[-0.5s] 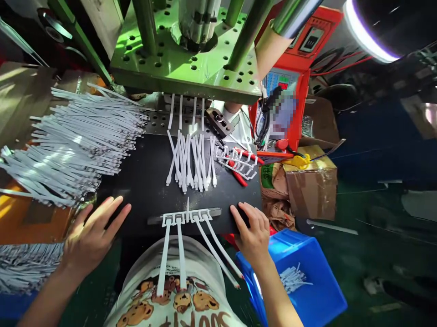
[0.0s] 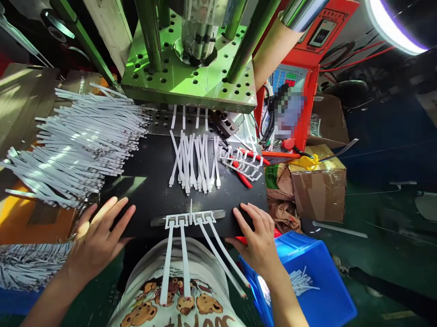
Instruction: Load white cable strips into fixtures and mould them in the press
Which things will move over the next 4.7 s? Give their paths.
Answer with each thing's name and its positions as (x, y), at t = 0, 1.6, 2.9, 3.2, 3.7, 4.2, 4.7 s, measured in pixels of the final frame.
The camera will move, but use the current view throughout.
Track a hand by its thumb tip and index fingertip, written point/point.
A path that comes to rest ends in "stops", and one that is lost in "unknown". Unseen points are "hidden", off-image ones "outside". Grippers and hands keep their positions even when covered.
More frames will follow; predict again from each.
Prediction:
white plastic runner: (190, 214) (226, 207) hidden hidden hidden hidden hidden
left hand: (130, 228)/(138, 209) (201, 191)/(210, 195) unknown
right hand: (231, 230)/(232, 210) (250, 189)/(244, 182) (292, 205)/(297, 193) (236, 170)/(245, 148) unknown

